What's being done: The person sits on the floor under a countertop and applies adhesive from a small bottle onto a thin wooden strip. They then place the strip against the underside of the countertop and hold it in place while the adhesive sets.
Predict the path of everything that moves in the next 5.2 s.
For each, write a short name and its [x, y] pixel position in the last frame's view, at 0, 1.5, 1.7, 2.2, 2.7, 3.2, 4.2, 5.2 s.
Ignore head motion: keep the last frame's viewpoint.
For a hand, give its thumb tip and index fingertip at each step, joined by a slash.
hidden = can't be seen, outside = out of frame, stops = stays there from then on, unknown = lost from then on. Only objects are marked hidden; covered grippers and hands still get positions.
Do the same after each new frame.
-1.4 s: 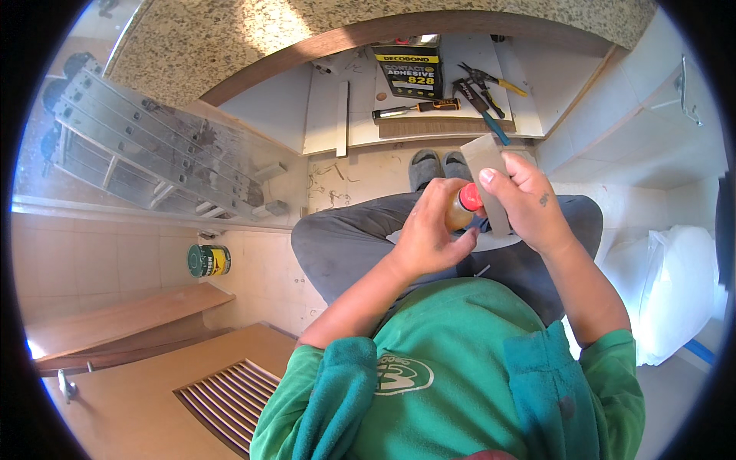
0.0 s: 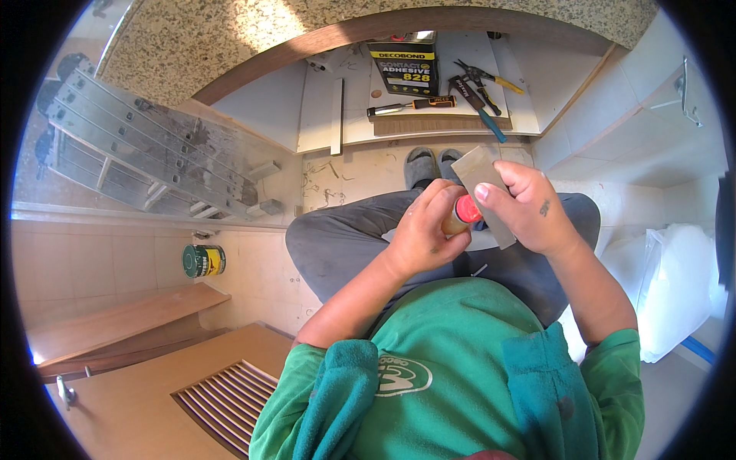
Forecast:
thin wooden veneer strips: [486, 193] [483, 192] [477, 193] [498, 182] [500, 179] [526, 163] [512, 156] [498, 176]
left hand: [466, 226]/[464, 197] [465, 220]/[460, 185] [462, 220]/[456, 186] [472, 217]/[462, 186] [479, 228]/[470, 195] [481, 229]/[473, 191] stops
right hand: [479, 190]/[482, 196] [475, 185]/[477, 195] [468, 187]/[480, 199] [490, 170]/[482, 174] [500, 152]/[491, 172] [532, 131]/[519, 159] [513, 150]/[495, 137] [498, 174]/[492, 170]

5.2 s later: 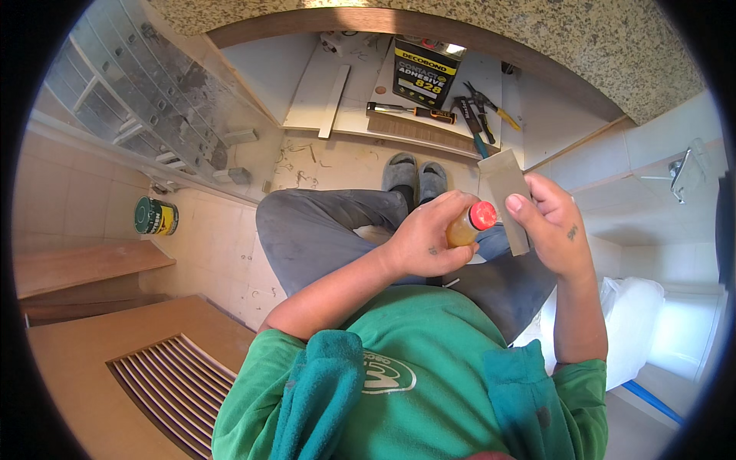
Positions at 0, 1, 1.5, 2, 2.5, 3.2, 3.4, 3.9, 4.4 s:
thin wooden veneer strips: [507, 199] [502, 196] [497, 200] [496, 196] [492, 200] [488, 200] [490, 194] [491, 195] [536, 175]
left hand: [472, 247]/[479, 209] [469, 238]/[472, 195] [468, 241]/[472, 201] [468, 242]/[474, 203] [467, 241]/[473, 203] [466, 242]/[469, 201] stops
right hand: [510, 197]/[502, 192] [505, 188]/[495, 190] [499, 193]/[491, 197] [499, 189]/[489, 194] [496, 190]/[487, 194] [492, 192]/[483, 198] [494, 187]/[486, 193] [491, 191]/[484, 196] [536, 166]/[523, 162]

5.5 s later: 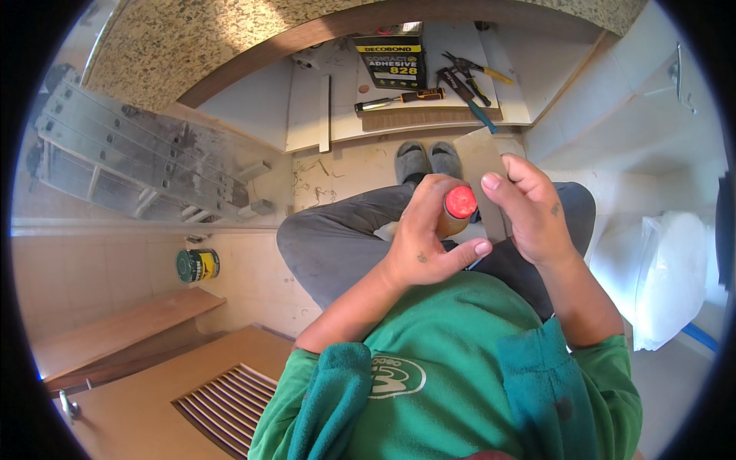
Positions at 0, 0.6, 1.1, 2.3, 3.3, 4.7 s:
thin wooden veneer strips: [486, 184] [482, 188] [487, 191] [498, 185] [494, 208] [493, 215]
left hand: [486, 252]/[466, 189] [495, 262]/[466, 191] [481, 240]/[465, 193] [474, 222]/[459, 190] [472, 232]/[467, 202] [470, 225]/[463, 194]
right hand: [488, 176]/[486, 188] [482, 181]/[487, 193] [487, 181]/[487, 191] [494, 179]/[506, 195] [488, 204]/[515, 214] [487, 206]/[488, 213]

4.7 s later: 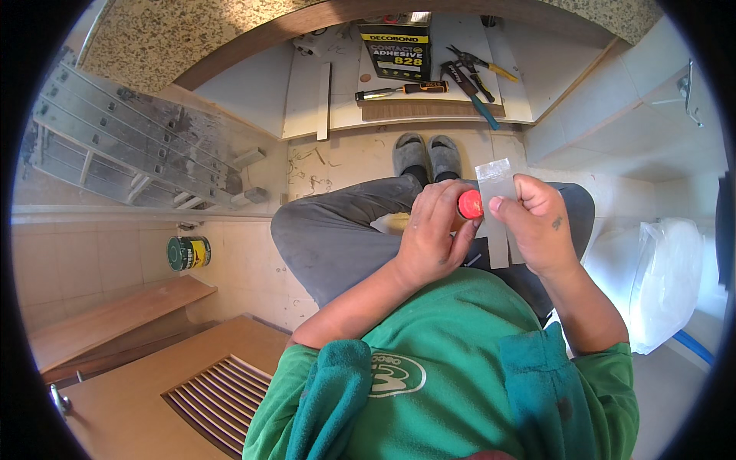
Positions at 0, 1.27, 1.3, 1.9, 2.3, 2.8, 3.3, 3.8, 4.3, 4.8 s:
small glue bottle with red cap: [466, 210] [464, 226] [463, 226] [467, 224] [465, 222] [465, 211] [458, 214] [461, 227] stops
thin wooden veneer strips: [499, 212] [494, 216] [494, 215] [491, 206] [499, 198] [504, 195] [505, 204] [495, 218] [492, 221] [488, 216]
left hand: [474, 220]/[469, 188] [471, 238]/[468, 211] [471, 239]/[468, 211] [475, 240]/[475, 214] [476, 232]/[473, 210] [472, 225]/[469, 187] [479, 229]/[466, 198] [475, 237]/[471, 214] [467, 235]/[469, 211] [470, 230]/[468, 202]
right hand: [494, 202]/[494, 209] [486, 206]/[481, 207] [485, 207]/[481, 208] [481, 197]/[488, 205] [495, 194]/[501, 201] [503, 184]/[495, 180] [503, 195]/[497, 195] [489, 205]/[485, 210] stops

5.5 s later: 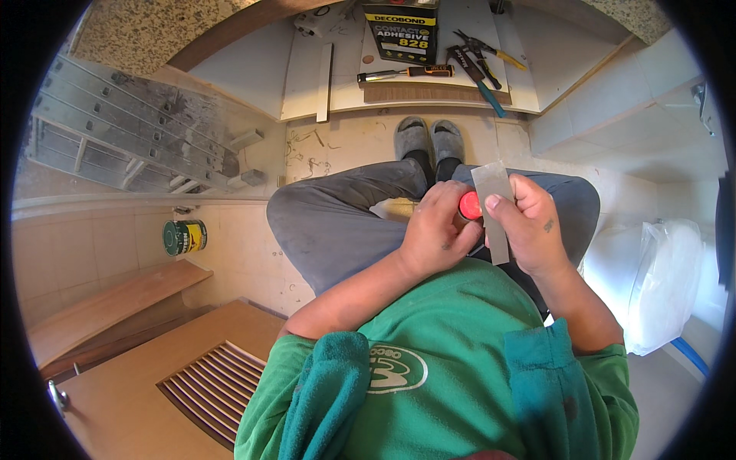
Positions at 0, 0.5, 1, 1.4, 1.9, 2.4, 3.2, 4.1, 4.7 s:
small glue bottle with red cap: [467, 210] [468, 210] [459, 207] [455, 207] [478, 196] [508, 169] [517, 172] [499, 168] [510, 163]
thin wooden veneer strips: [495, 210] [490, 206] [540, 175] [519, 190] [505, 159] [493, 137] [503, 141] [493, 138] [510, 138]
left hand: [473, 222]/[471, 194] [471, 222]/[469, 193] [476, 215]/[475, 196] [483, 222]/[473, 196] [502, 211]/[502, 179] [532, 181]/[531, 160] [539, 172]/[541, 170] [522, 120]/[526, 172] [537, 172]/[533, 146]
right hand: [490, 198]/[485, 202] [484, 192]/[481, 196] [539, 160]/[532, 160] [519, 178]/[511, 176] [484, 174]/[468, 174] [496, 164]/[486, 148] [491, 166]/[491, 151] [497, 149]/[479, 146] [506, 157]/[501, 148]

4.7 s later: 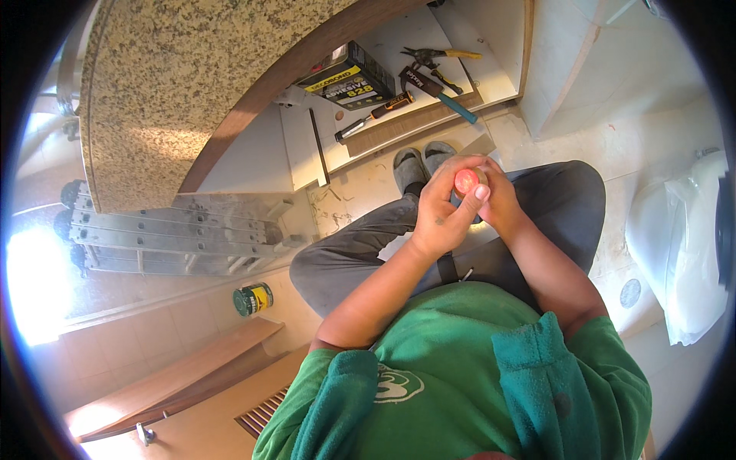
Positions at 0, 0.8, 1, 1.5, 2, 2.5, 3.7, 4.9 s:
left hand: [485, 192]/[477, 161] [482, 192]/[489, 184] [481, 190]/[490, 185] [466, 163]/[486, 182] [486, 196]/[495, 170] [482, 186]/[489, 190] [478, 190]/[481, 184] [448, 176]/[440, 165]
right hand: [475, 172]/[468, 165] [462, 194]/[461, 172] [463, 188]/[462, 172] [476, 176]/[466, 167] [465, 186]/[463, 171] [482, 166]/[474, 168] [496, 155]/[487, 160] [482, 155]/[472, 157]

